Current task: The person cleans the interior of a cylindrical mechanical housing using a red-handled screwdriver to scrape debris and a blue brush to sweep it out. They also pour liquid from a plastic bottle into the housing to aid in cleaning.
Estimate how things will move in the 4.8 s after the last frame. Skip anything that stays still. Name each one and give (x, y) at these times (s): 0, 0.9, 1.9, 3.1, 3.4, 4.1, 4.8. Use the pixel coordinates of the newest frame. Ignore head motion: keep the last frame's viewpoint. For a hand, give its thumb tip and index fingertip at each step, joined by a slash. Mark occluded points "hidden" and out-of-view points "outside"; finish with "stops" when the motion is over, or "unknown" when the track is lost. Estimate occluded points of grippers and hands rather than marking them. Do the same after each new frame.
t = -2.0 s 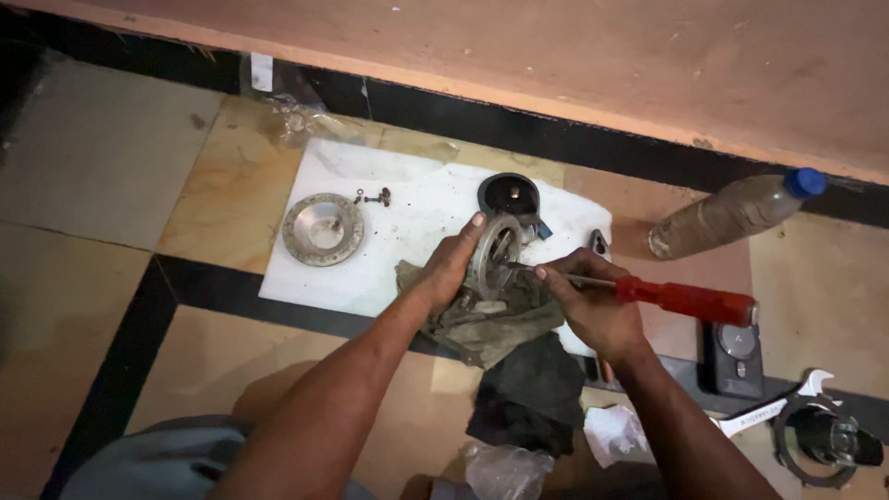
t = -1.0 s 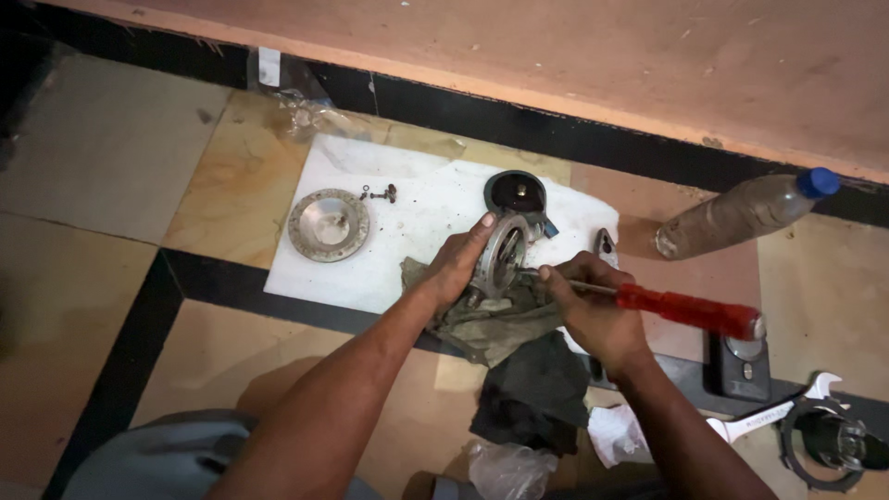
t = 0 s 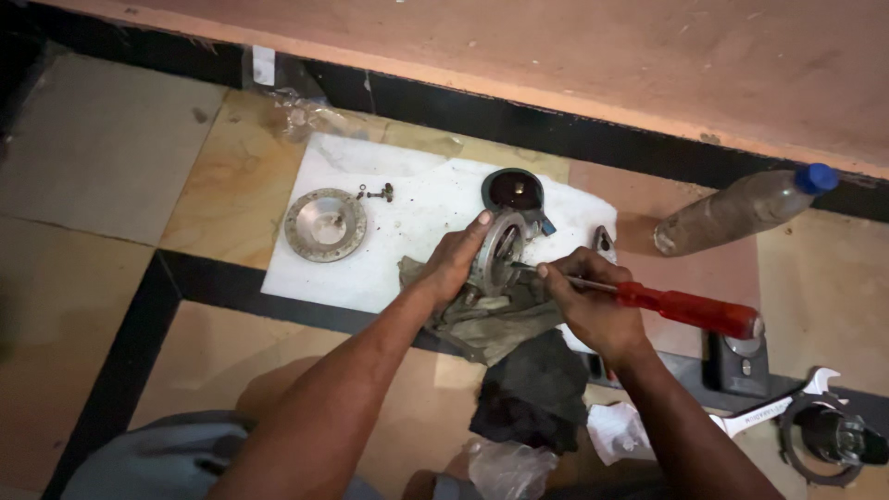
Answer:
red-handled screwdriver: (639, 296) (643, 292) (619, 304) (630, 284) (615, 297) (555, 344) (650, 271)
right hand: (539, 272)/(549, 283) (550, 272)/(566, 288) (532, 282)/(540, 292) (532, 264)/(545, 280) (520, 274)/(526, 285) (515, 289)/(522, 289) (549, 261)/(557, 276)

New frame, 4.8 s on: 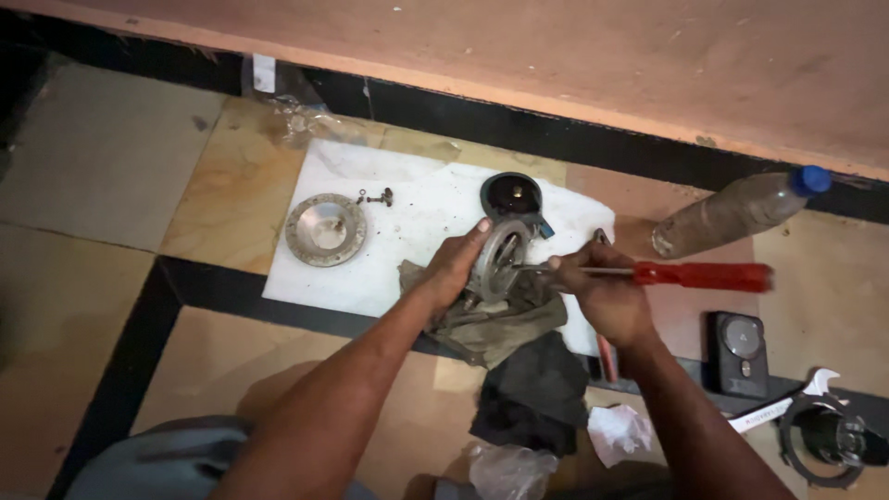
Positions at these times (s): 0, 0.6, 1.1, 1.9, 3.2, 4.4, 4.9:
red-handled screwdriver: (647, 274) (605, 311) (609, 309) (609, 302) (632, 305) (630, 305) (621, 305)
right hand: (548, 265)/(556, 279) (527, 280)/(532, 285) (523, 277)/(532, 287) (527, 276)/(530, 286) (548, 277)/(548, 274) (545, 279)/(544, 275) (537, 286)/(538, 285)

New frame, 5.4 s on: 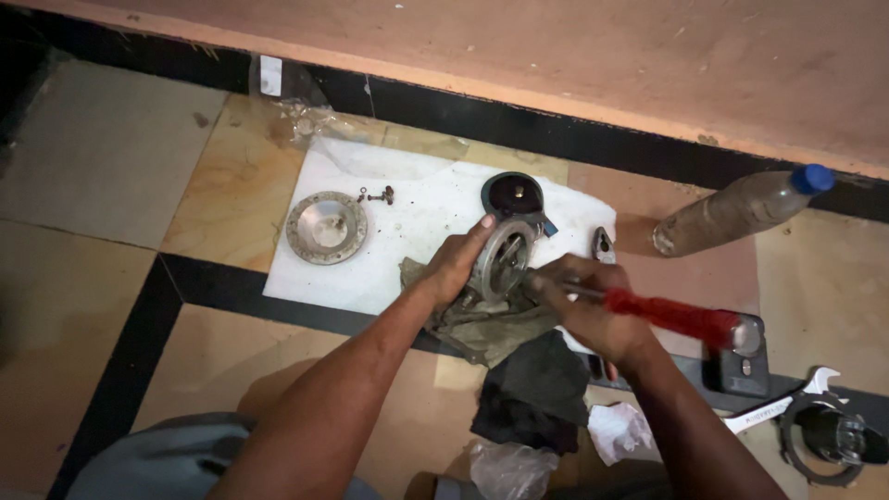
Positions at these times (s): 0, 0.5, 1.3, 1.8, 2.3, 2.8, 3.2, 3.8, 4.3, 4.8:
cylindrical metal housing: (500, 261) (500, 260) (496, 257) (500, 267) (502, 268) (494, 253) (495, 259) (495, 257) (486, 251) (483, 251)
red-handled screwdriver: (625, 303) (628, 300) (621, 307) (631, 300) (633, 282) (653, 262) (619, 294) (593, 315) (608, 307) (603, 297)
left hand: (485, 215)/(508, 244) (487, 217)/(509, 247) (474, 210)/(510, 233) (485, 216)/(515, 241) (489, 220)/(518, 249) (465, 210)/(500, 229) (473, 213)/(506, 231) (467, 216)/(497, 234) (449, 220)/(486, 226) (448, 225)/(488, 227)
right hand: (535, 284)/(536, 283) (539, 289)/(552, 300) (542, 275)/(540, 267) (538, 276)/(538, 275) (545, 282)/(544, 280) (546, 270)/(556, 284) (533, 280)/(535, 277) (526, 290)/(529, 288) (521, 265)/(525, 273) (520, 259)/(527, 276)

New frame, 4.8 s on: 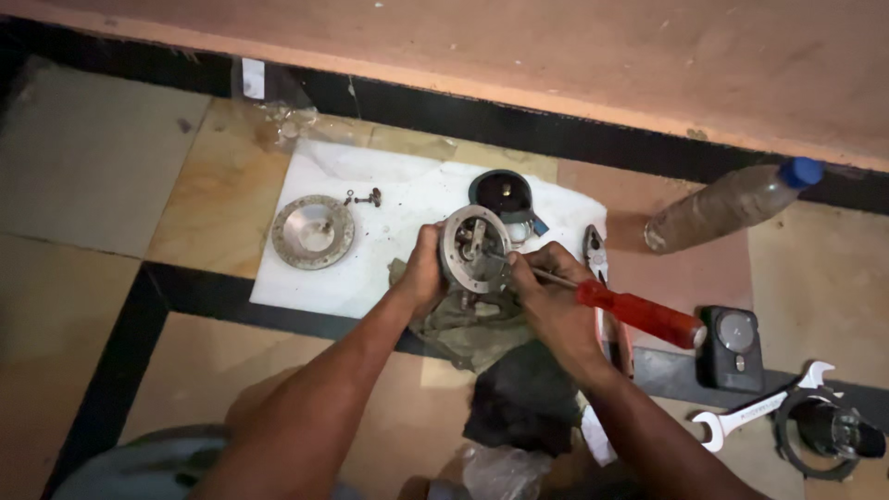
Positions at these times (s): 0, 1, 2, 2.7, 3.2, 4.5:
cylindrical metal housing: (475, 250) (475, 251) (477, 249) (501, 253) (437, 165) (481, 254)
red-handled screwdriver: (594, 294) (573, 315) (565, 316) (707, 296) (680, 296) (577, 322)
olive-green rag: (472, 328) (472, 328) (472, 328) (491, 314) (482, 323) (482, 323)
left hand: (439, 225)/(479, 226) (434, 226)/(470, 211) (439, 229)/(474, 211) (483, 284)/(510, 238) (369, 162)/(413, 145) (445, 223)/(489, 214)
right hand: (510, 259)/(518, 275) (502, 268)/(498, 276) (502, 266)/(502, 273) (611, 224)/(612, 227) (587, 233)/(592, 240) (503, 294)/(511, 303)

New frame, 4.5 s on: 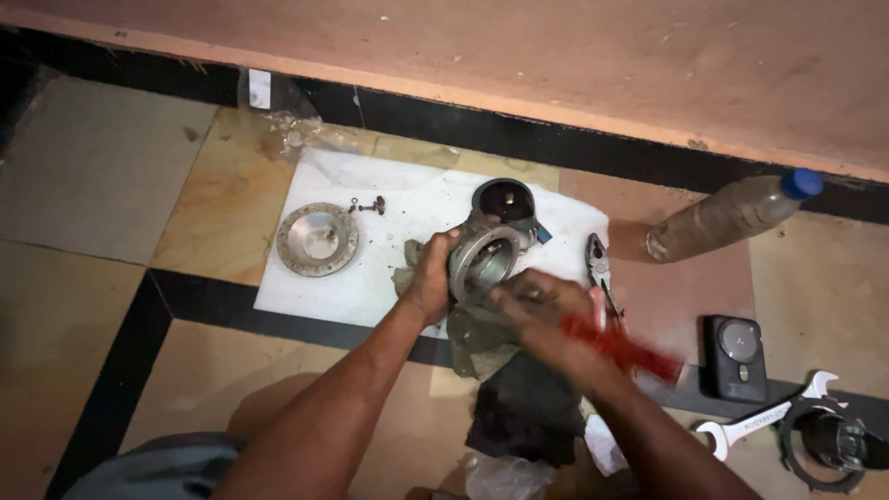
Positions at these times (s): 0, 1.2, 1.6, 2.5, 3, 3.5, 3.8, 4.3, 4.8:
red-handled screwdriver: (581, 329) (605, 285) (601, 310) (655, 304) (606, 250) (692, 200) (641, 215) stops
left hand: (449, 229)/(492, 221) (448, 230)/(491, 229) (456, 225)/(494, 218) (439, 199)/(498, 233) (441, 200)/(497, 225) (453, 210)/(498, 233) (467, 215)/(504, 235) (475, 222)/(497, 234) (469, 222)/(494, 234)
right hand: (506, 301)/(514, 310) (515, 274)/(513, 287) (517, 282)/(522, 283) (552, 282)/(548, 284) (533, 304)/(536, 302) (600, 238)/(605, 232) (540, 269)/(555, 252) stops

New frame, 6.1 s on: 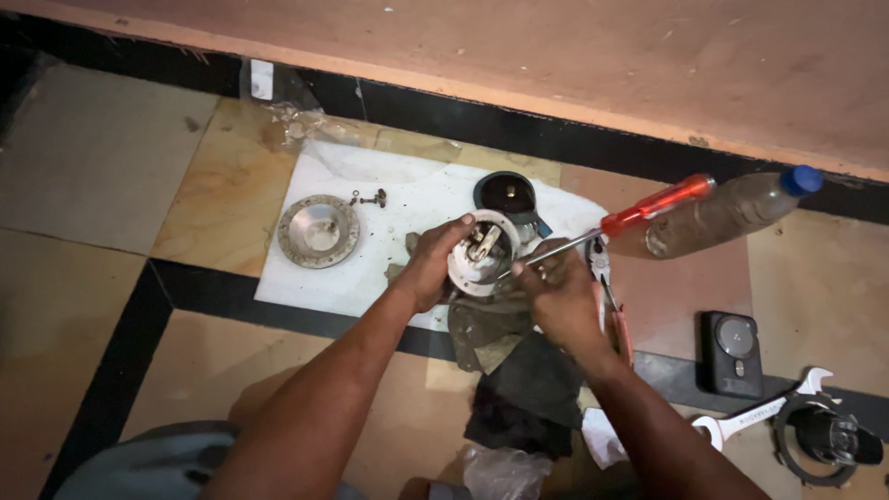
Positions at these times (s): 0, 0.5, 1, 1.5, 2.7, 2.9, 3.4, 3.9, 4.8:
red-handled screwdriver: (614, 224) (649, 214) (659, 215) (641, 217) (583, 221) stops
left hand: (469, 217)/(493, 222) (462, 214)/(489, 223) (458, 215)/(487, 222) (459, 215)/(489, 223) (449, 213)/(486, 219) (440, 206)/(489, 219) (444, 206)/(483, 218) (460, 222)/(490, 228) (451, 216)/(482, 221)
right hand: (517, 265)/(533, 255) (544, 250)/(561, 236) (552, 244)/(569, 234) (538, 258)/(556, 246) (575, 242)/(599, 249) (600, 259)/(587, 246) (510, 296)/(506, 272) (519, 282)/(518, 268) (503, 287)/(502, 275)

